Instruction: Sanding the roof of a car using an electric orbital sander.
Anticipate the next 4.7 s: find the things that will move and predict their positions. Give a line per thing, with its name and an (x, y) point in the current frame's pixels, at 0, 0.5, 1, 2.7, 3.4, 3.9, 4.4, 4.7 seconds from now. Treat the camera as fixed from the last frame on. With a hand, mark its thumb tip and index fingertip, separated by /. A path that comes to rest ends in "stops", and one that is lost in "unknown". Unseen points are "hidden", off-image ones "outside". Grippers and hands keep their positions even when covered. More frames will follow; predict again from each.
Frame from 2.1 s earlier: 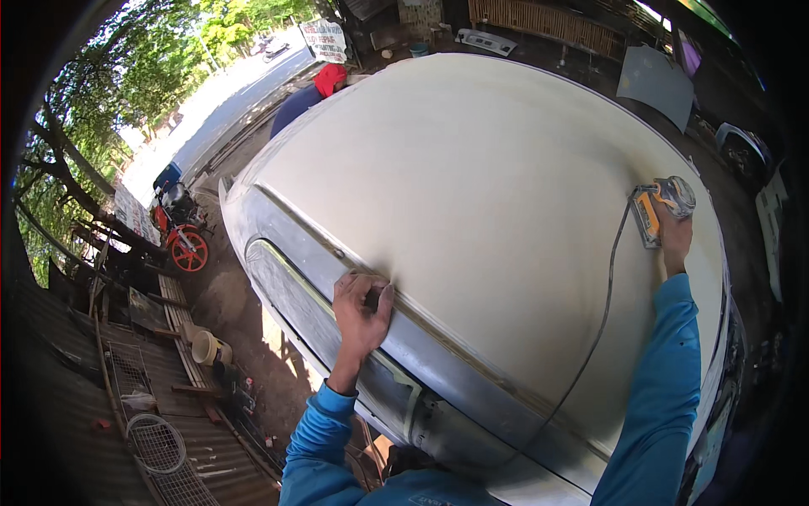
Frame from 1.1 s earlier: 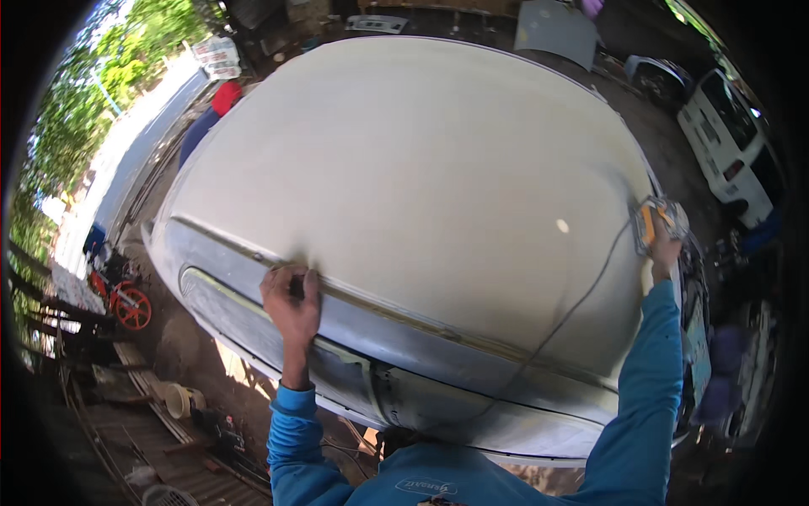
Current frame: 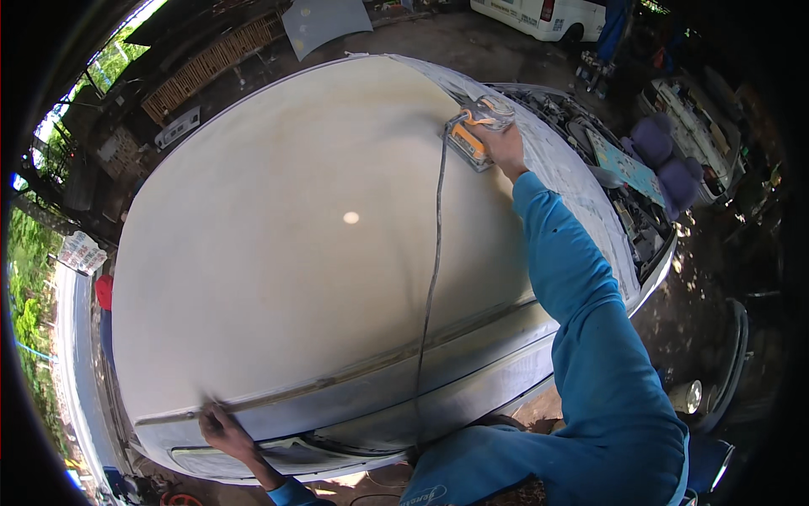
orange and grey corded orbital sander: (477, 128) (467, 114) (382, 120) hidden hidden (429, 211) (468, 142) (458, 114)
left hand: (213, 405)/(216, 409) (213, 409)/(217, 411) (230, 346)/(205, 328) unknown
right hand: (468, 124)/(483, 116) (456, 107)/(477, 101) (365, 132)/(414, 117) (371, 468)/(366, 457) outside outside (544, 425)/(534, 425) (521, 353)/(512, 356)

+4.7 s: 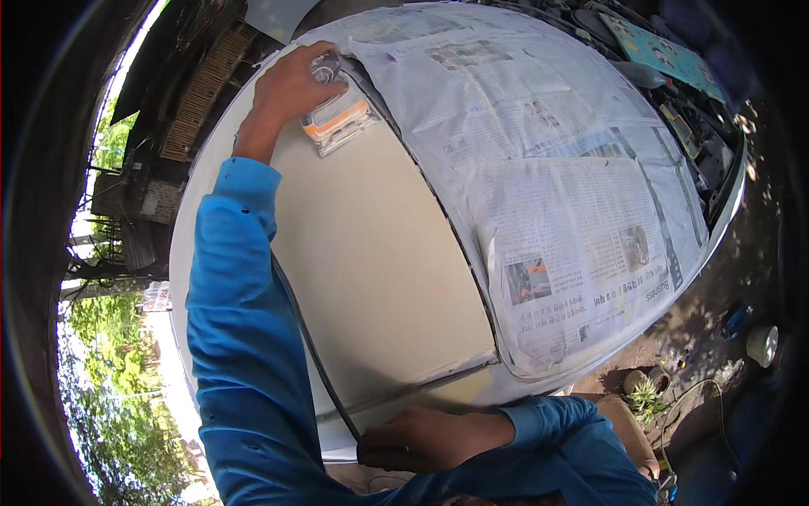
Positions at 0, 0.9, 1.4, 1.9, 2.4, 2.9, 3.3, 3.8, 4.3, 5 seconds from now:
orange and grey corded orbital sander: (334, 105) (325, 90) (332, 101) (340, 108) (331, 97) (339, 111) (321, 87) (336, 107) (335, 107) (369, 155)
left hand: (340, 86)/(334, 51) (332, 72)/(325, 42) (335, 84)/(334, 50) (343, 89)/(343, 55) (334, 76)/(331, 48) (340, 89)/(339, 57) (327, 67)/(320, 42) (340, 87)/(336, 55) (339, 86)/(333, 55) (365, 133)/(365, 90)
right hand: (374, 466)/(370, 463) (378, 455)/(354, 400) (380, 458)/(351, 409) (382, 457)/(352, 407) (384, 453)/(354, 397) (384, 458)/(352, 402) (384, 452)/(364, 369) (388, 458)/(357, 390) (388, 455)/(350, 390) (398, 474)/(356, 445)

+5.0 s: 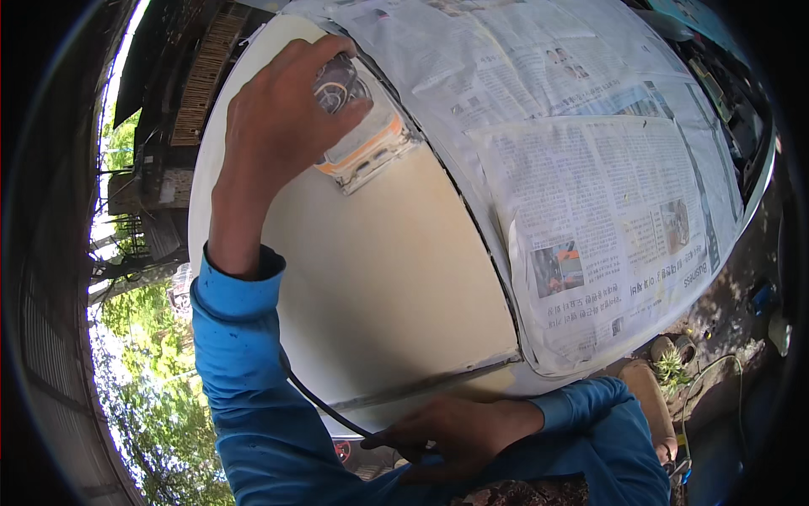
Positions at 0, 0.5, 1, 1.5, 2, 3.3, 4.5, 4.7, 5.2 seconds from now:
orange and grey corded orbital sander: (358, 126) (367, 141) (379, 157) (410, 222) (383, 165) (439, 211) (306, 317) (289, 348) (433, 337)
left hand: (350, 101)/(342, 51) (355, 114)/(353, 59) (373, 128)/(367, 74) (413, 194)/(408, 127) (379, 134)/(364, 68) (434, 189)/(438, 123) (299, 307)/(267, 272) (281, 344)/(247, 317) (428, 327)/(403, 289)
right hand: (410, 475)/(368, 446) (409, 478)/(369, 448) (403, 459)/(374, 423) (461, 254)/(446, 153) (369, 200)/(339, 59) (433, 233)/(425, 131) (310, 338)/(275, 265) (295, 367)/(258, 306) (419, 343)/(391, 263)

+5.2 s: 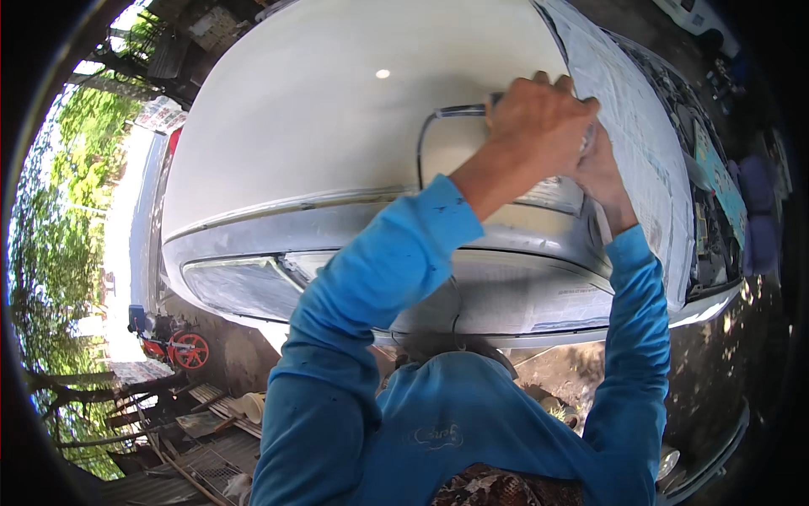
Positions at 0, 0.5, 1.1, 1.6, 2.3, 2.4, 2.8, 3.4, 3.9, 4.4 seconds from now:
orange and grey corded orbital sander: (552, 158) (472, 126) (293, 142) (385, 91) (505, 68) (486, 56) (476, 16) outside outside (465, 18)
left hand: (569, 141)/(576, 112) (497, 132)/(504, 103) (292, 129)/(278, 109) (402, 42)/(379, 27) (251, 109)/(243, 103) (253, 115)/(244, 109) (261, 119)/(252, 109) (257, 129)/(251, 114) (260, 126)/(253, 110) (265, 119)/(256, 105)
right hand: (544, 154)/(555, 106) (480, 151)/(492, 111) (291, 167)/(291, 126) (372, 96)/(405, 26) (484, 62)/(530, 24) (468, 51)/(505, 14) (456, 6)/outside outside outside (442, 9)/outside

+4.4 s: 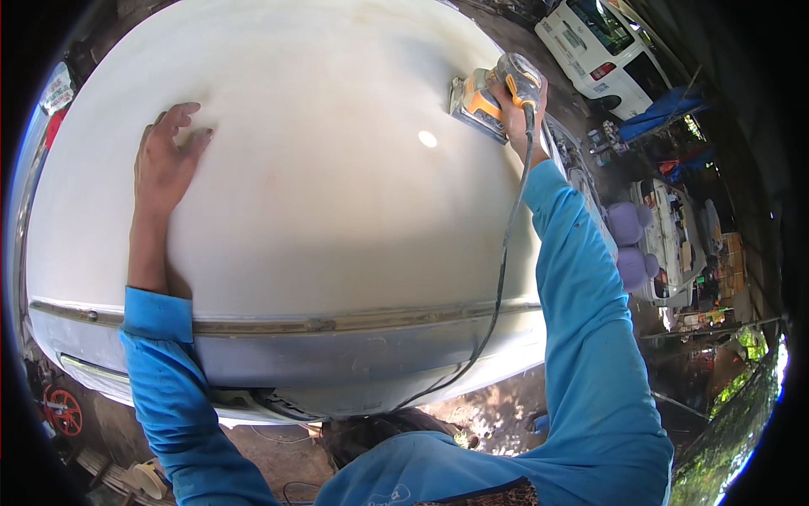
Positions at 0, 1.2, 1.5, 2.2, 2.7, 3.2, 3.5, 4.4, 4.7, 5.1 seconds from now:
orange and grey corded orbital sander: (498, 97) (522, 206) (514, 138) (500, 65) (489, 66) (499, 105) (497, 148) (473, 79) (470, 53) (471, 65)
left hand: (201, 135)/(193, 107) (204, 131)/(196, 106) (202, 133)/(194, 108) (217, 139)/(203, 115) (223, 138)/(209, 114) (225, 133)/(212, 109) (225, 131)/(211, 107) (219, 135)/(207, 110) (218, 137)/(204, 113) (223, 137)/(211, 113)
right hand: (488, 80)/(522, 71) (513, 203)/(560, 174) (507, 124)/(545, 107) (498, 52)/(501, 43) (490, 47)/(498, 37) (507, 92)/(510, 78) (514, 150)/(518, 129) (476, 69)/(484, 45) (466, 39)/(472, 25) (476, 52)/(479, 38)

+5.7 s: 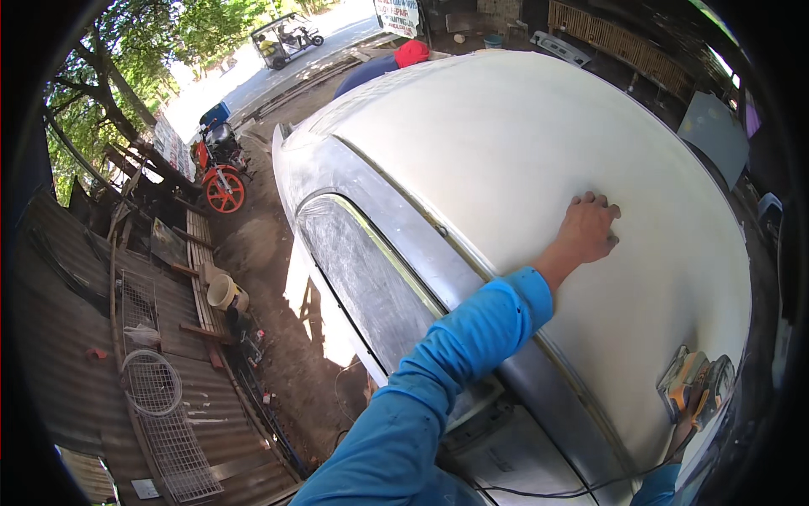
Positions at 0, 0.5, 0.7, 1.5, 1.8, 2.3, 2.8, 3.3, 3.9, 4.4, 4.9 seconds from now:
orange and grey corded orbital sander: hidden hidden hidden (721, 369) (684, 442) (718, 385) (741, 337) (705, 418) (704, 419) (731, 362) (675, 457)
left hand: (610, 240)/(614, 216) (607, 239)/(611, 218) (605, 240)/(610, 218) (606, 238)/(610, 216) (608, 237)/(611, 215) (601, 233)/(610, 212) (593, 228)/(602, 207) (588, 223)/(596, 202) (585, 219)/(594, 199) (581, 216)/(589, 195) (589, 218)/(596, 197)

